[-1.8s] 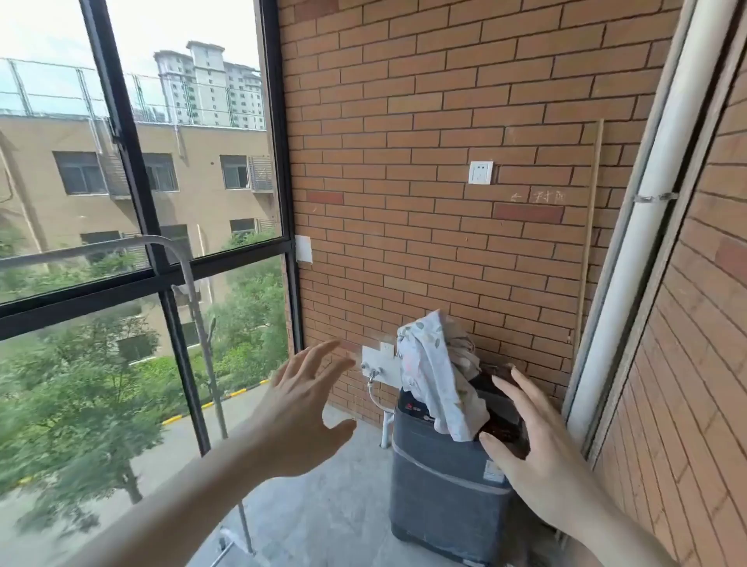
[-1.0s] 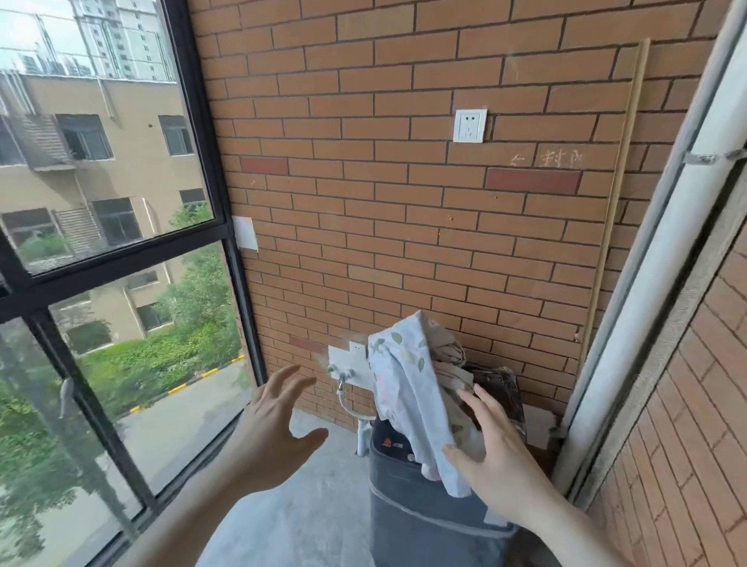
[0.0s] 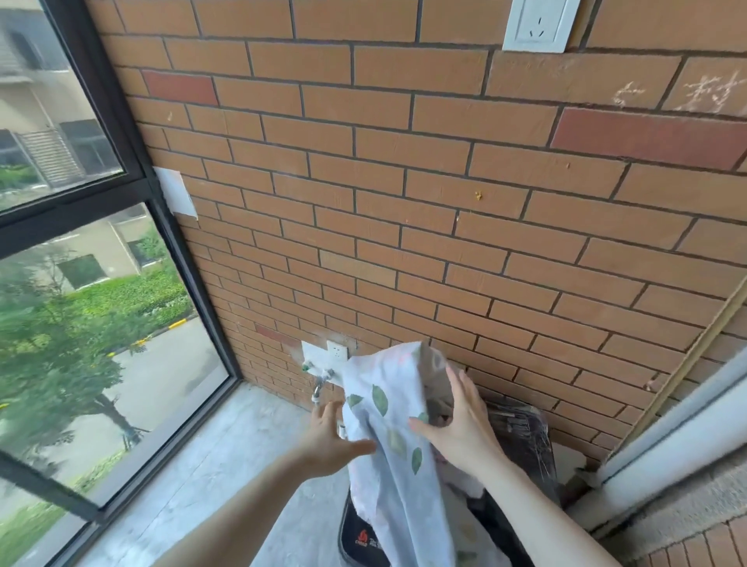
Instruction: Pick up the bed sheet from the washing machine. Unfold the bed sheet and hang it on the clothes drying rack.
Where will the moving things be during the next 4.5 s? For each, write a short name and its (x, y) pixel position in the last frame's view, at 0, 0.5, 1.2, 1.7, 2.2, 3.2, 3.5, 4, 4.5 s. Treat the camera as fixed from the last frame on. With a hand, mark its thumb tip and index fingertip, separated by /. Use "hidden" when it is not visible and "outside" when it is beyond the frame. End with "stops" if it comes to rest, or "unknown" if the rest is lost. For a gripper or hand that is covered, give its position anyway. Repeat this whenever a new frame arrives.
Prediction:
floral bed sheet: (403, 450) (411, 429) (409, 437) (281, 508) outside hidden hidden hidden hidden
left hand: (376, 444)/(343, 399) (406, 429)/(339, 421) (394, 466)/(381, 451) outside unknown
right hand: (407, 418)/(450, 361) (415, 408)/(449, 377) (437, 408)/(438, 396) (309, 455)/(306, 434) outside unknown

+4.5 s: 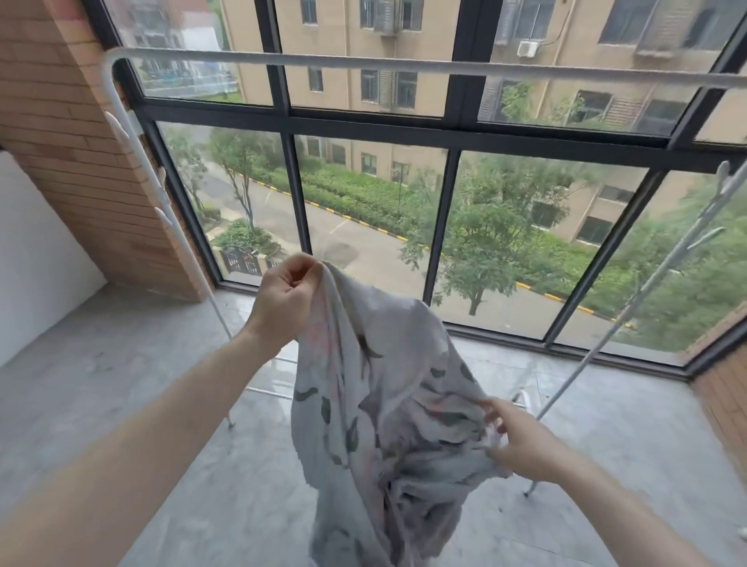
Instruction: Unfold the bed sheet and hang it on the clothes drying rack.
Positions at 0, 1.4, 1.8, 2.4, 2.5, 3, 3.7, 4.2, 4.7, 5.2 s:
floral bed sheet: (388, 421) (201, 507) (140, 512) (248, 445) (235, 448) (176, 474) (232, 447) (189, 304) (157, 227) (76, 248)
left hand: (317, 267)/(326, 277) (221, 392)/(202, 392) (209, 376)/(193, 370) (176, 366)/(176, 374) (159, 316)/(160, 328) (215, 374)/(196, 357) (142, 339)/(137, 335) outside outside outside
right hand: (486, 451)/(472, 403) (283, 447)/(269, 464) (205, 403)/(213, 392) (337, 342)/(323, 359) (382, 366)/(380, 395) (262, 352)/(252, 377) (363, 355)/(363, 387) (369, 115)/(373, 166) (317, 70)/(373, 70) (115, 120)/(154, 168)

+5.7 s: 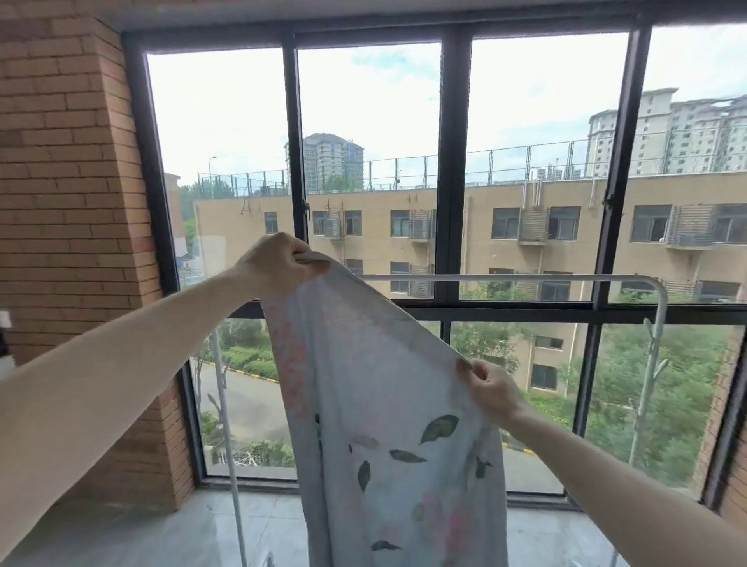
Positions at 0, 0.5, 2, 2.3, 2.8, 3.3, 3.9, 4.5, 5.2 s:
floral bed sheet: (391, 427) (399, 398) (352, 497) (326, 487) (356, 489) (380, 484) (375, 491) (402, 497) (432, 446)
left hand: (329, 263)/(311, 280) (299, 249)/(270, 276) (333, 320)/(329, 339) (336, 328)/(337, 346) (291, 317)/(285, 334) (287, 315)/(272, 333) (283, 323)/(269, 341) (388, 368)/(364, 370) (369, 313)/(327, 333)
right hand: (449, 359)/(464, 388) (460, 276)/(476, 285) (383, 404)/(375, 406) (351, 412)/(351, 400) (426, 466)/(444, 472) (445, 372)/(478, 378) (457, 384)/(477, 404) (409, 345)/(411, 353) (494, 276)/(489, 294)

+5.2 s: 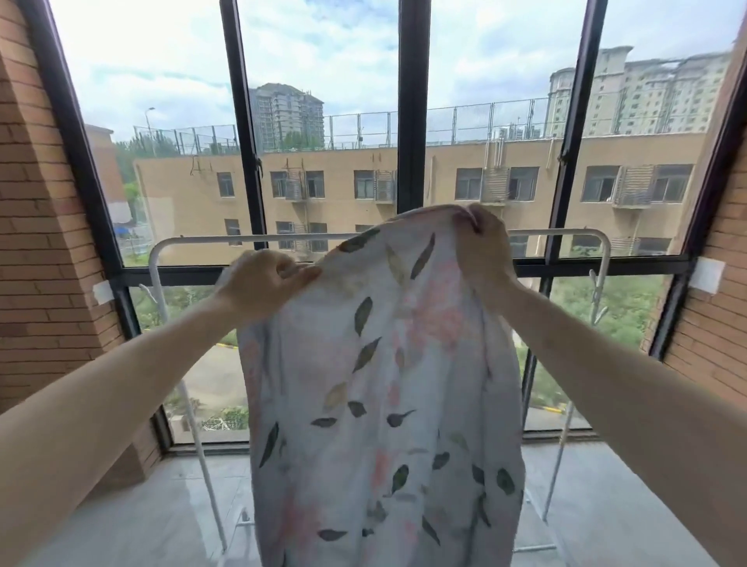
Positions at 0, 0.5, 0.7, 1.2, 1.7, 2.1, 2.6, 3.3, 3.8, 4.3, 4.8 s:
floral bed sheet: (388, 397) (362, 409) (362, 412) (374, 414) (371, 426) (353, 420) (379, 370) (354, 362) (363, 365) (368, 379) (372, 399)
left hand: (320, 268)/(276, 291) (274, 249)/(259, 271) (275, 253)/(250, 264) (349, 279)/(354, 287) (375, 287)/(356, 298) (348, 252)/(346, 270) (269, 226)/(262, 250) (282, 213)/(230, 241) (263, 224)/(269, 217) (329, 251)/(312, 267) (294, 237)/(286, 255)
right hand: (449, 226)/(444, 245) (419, 245)/(441, 267) (415, 252)/(436, 270) (389, 256)/(415, 278) (404, 287)/(425, 307) (413, 400)/(412, 395) (460, 213)/(476, 240) (456, 215)/(484, 238) (431, 215)/(456, 240) (412, 244)/(445, 263) (457, 343)/(468, 356)

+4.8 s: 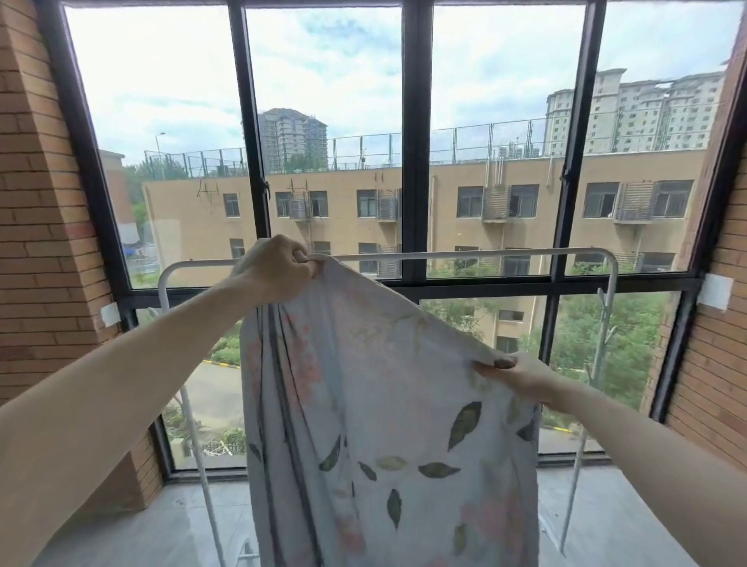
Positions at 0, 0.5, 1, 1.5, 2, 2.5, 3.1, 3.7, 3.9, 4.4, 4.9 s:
floral bed sheet: (385, 427) (403, 402) (396, 397) (394, 403) (391, 391) (371, 417) (409, 371) (412, 391) (414, 389) (410, 399) (422, 397)
left hand: (307, 263)/(299, 280) (277, 257)/(285, 265) (340, 258)/(314, 281) (396, 313)/(379, 319) (364, 299)/(346, 307) (307, 256)/(320, 268) (270, 249)/(283, 260) (421, 281)/(388, 231) (461, 287)/(431, 284) (352, 241)/(355, 261) (313, 239)/(307, 264)
right hand: (470, 367)/(482, 380) (467, 244)/(501, 244) (448, 216)/(471, 245) (414, 207)/(420, 237) (417, 214)/(447, 244) (442, 379)/(448, 388) (490, 208)/(526, 220) (448, 229)/(468, 244) (421, 224)/(438, 237) (460, 316)/(474, 319) (528, 283)/(553, 281)

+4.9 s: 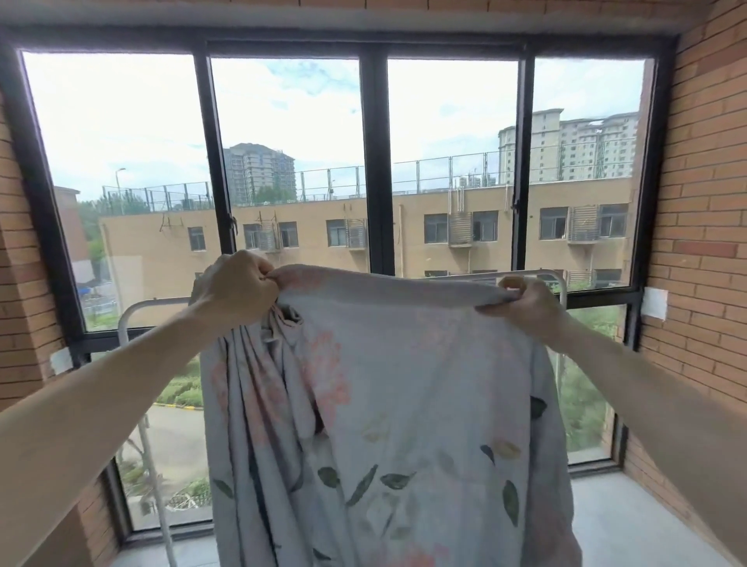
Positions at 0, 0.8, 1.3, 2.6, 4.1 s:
floral bed sheet: (388, 421) (404, 421) (420, 447) (396, 455) (394, 420)
left hand: (278, 276)/(273, 300) (271, 282)/(267, 310) (365, 337)/(319, 333) (319, 330)/(291, 322) (319, 287)/(296, 304)
right hand: (479, 307)/(498, 304) (484, 261)/(516, 272) (432, 264)/(463, 276) (544, 362)/(523, 358) (481, 240)/(492, 260)

